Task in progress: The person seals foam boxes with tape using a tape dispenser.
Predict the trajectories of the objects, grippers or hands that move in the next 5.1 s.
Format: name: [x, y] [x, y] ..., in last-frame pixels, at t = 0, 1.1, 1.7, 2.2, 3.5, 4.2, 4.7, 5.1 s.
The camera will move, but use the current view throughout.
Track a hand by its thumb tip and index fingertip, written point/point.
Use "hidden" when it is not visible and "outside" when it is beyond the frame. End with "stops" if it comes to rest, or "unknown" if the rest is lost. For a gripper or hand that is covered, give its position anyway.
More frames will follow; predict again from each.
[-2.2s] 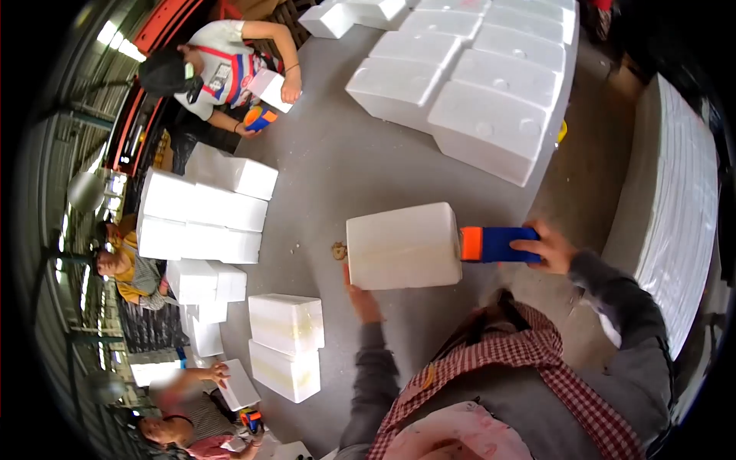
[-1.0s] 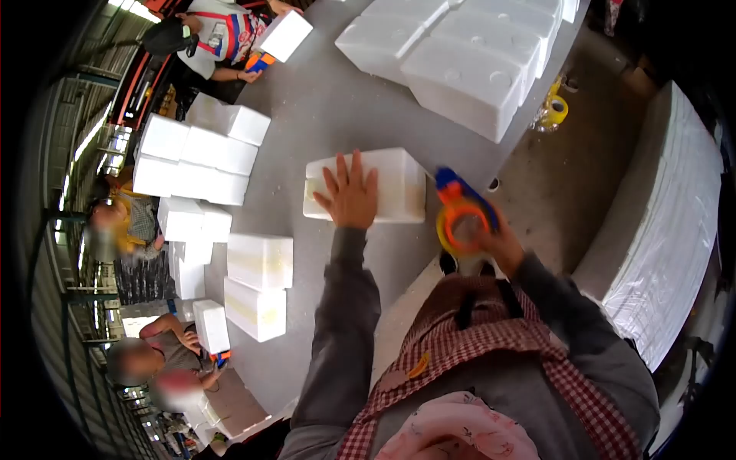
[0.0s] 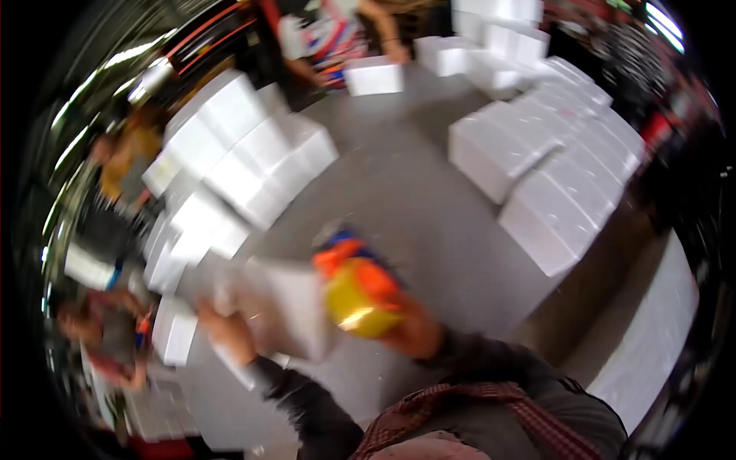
blue and orange tape dispenser: [359, 283] [540, 294] [468, 292] [551, 311] [505, 385] [484, 331] [482, 300] [521, 320]
white foam box: [279, 307] [231, 311] stops
white foam box: [543, 230] [471, 295] [435, 300] [471, 287] [466, 304] [460, 294] [461, 295] [472, 277]
left hand: [225, 298]/[206, 296] [453, 295]/[456, 290] [390, 283]/[392, 284] [450, 321]/[450, 268] [484, 305]/[487, 281] [445, 298]/[457, 302] [430, 285]/[438, 265] [426, 258]/[413, 234]
right hand: [374, 331]/[370, 302] [552, 312]/[548, 286] [504, 308]/[478, 287] [566, 333]/[559, 313] [502, 402]/[520, 375] [499, 366]/[500, 342] [506, 325]/[492, 300] [520, 341]/[539, 313]

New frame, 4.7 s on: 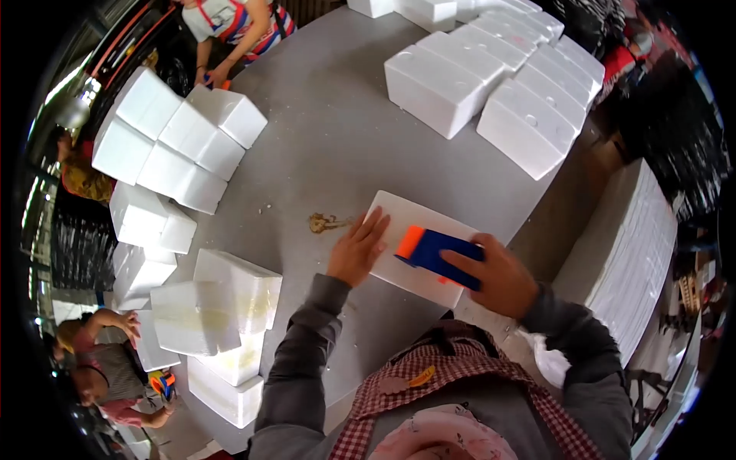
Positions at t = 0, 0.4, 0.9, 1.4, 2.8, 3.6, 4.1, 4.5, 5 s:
blue and orange tape dispenser: [440, 255] [492, 264] [476, 220] [518, 299] [398, 197] [555, 209] [532, 257] [464, 263] [471, 255]
white foam box: [419, 248] [431, 226] [453, 212] [465, 247] [169, 369] [169, 369] [169, 369] [169, 369] hidden
white foam box: [524, 129] [524, 129] [524, 129] [524, 129] [524, 129] [482, 196] [428, 236] [428, 236] [414, 252]
left hand: [382, 242]/[386, 219] [368, 216]/[350, 190] [438, 235]/[422, 208] [475, 233]/[465, 204] [135, 324]/[119, 322] [450, 189]/[439, 177] [431, 238]/[470, 236] [359, 213]/[368, 217] [374, 213]/[369, 198]
right hand: [474, 279]/[451, 255] [495, 286]/[511, 255] [485, 230]/[489, 206] [522, 322]/[526, 293] [440, 227]/[407, 211] [555, 229]/[544, 212] [540, 296]/[555, 257] [503, 299]/[485, 270] [467, 282]/[460, 250]

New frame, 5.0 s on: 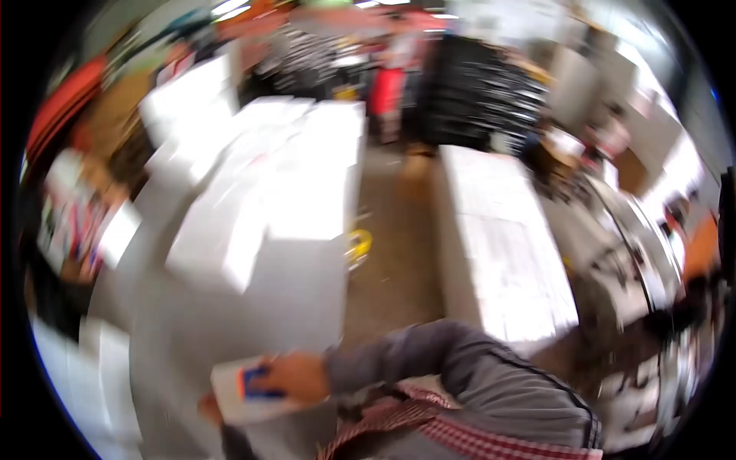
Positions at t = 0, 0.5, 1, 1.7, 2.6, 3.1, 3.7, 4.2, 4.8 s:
blue and orange tape dispenser: [262, 383] [304, 382] [333, 380] [329, 393] [339, 424] [257, 394] [321, 381] [312, 328] [332, 379]
white foam box: [259, 393] [257, 367] [257, 345] [263, 378] [260, 378] [260, 378] [269, 377] [247, 341] [243, 369]

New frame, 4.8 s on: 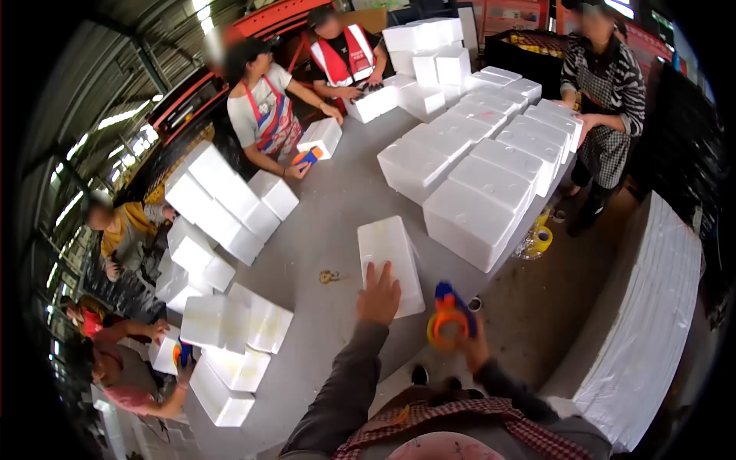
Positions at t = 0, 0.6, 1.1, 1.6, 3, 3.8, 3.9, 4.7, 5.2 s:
blue and orange tape dispenser: [451, 317] [440, 364] [432, 326] [280, 358] hidden [386, 325] [378, 319] [421, 313] [446, 293]
white foam box: [390, 266] [364, 299] [381, 293] [281, 395] hidden [253, 382] stops
white foam box: [468, 223] [468, 223] [468, 223] [468, 223] hidden [353, 303] [353, 303] [369, 308] [385, 276]
left hand: [403, 285]/[387, 265] [384, 285]/[376, 264] [347, 322]/[321, 306] [268, 403]/[264, 406] unknown
right hand: [448, 332]/[458, 306] [446, 372]/[444, 344] [446, 344]/[434, 330] [297, 361]/[288, 343] unknown

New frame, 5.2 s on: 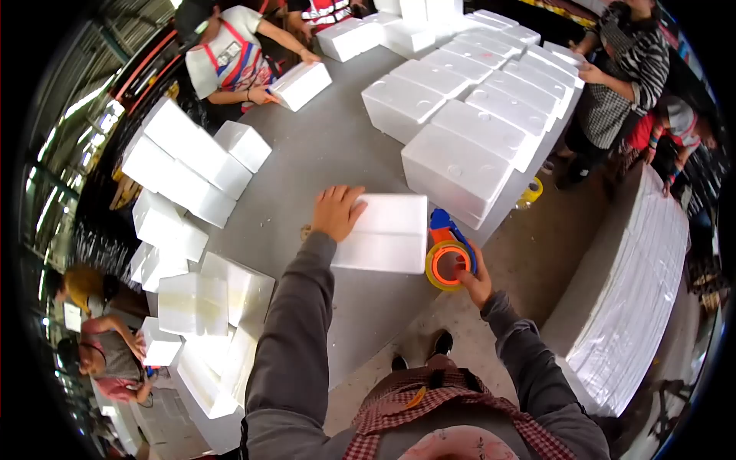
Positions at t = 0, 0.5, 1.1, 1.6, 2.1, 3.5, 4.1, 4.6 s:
blue and orange tape dispenser: [450, 251] [408, 280] [414, 362] [405, 354] [342, 288] [413, 312] [429, 271] [420, 277]
white foam box: [379, 233] [351, 253] [355, 276] [356, 271] [356, 271] [357, 272] [359, 245] [373, 259]
left hand: [365, 207]/[360, 190] [352, 281]/[341, 254] [382, 284]/[379, 261] [338, 310]/[350, 312] [279, 248]/[283, 251] [315, 258]/[316, 239] [332, 239]/[325, 216] [354, 275]/[349, 251]
right hand: [456, 284]/[463, 250] [412, 301]/[426, 274] [412, 382]/[433, 357] [417, 384]/[415, 361] [371, 319]/[348, 289] [440, 339]/[421, 312] [433, 292]/[449, 268] [424, 294]/[441, 266]

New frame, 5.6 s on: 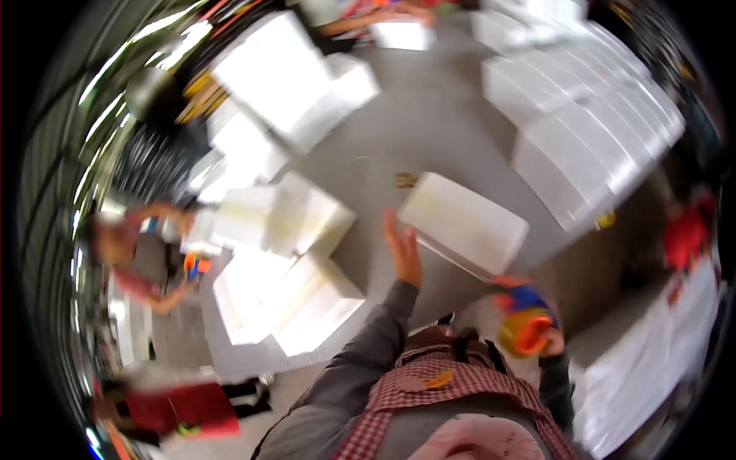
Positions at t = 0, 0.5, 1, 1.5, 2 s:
blue and orange tape dispenser: [524, 319] [489, 231] [448, 251] [610, 221] [549, 253]
white foam box: [462, 227] [351, 265] [269, 287] hidden hidden
white foam box: [563, 172] [563, 172] [563, 172] [568, 168] [541, 228]
left hand: [408, 230]/[387, 212] [303, 302]/[282, 293] [330, 257]/[328, 242] [520, 132]/[518, 138] [559, 211]/[557, 190]
right hand: [536, 333]/[526, 299] [512, 249]/[489, 227] [464, 268]/[447, 255] [604, 233]/[602, 220] [551, 267]/[542, 247]

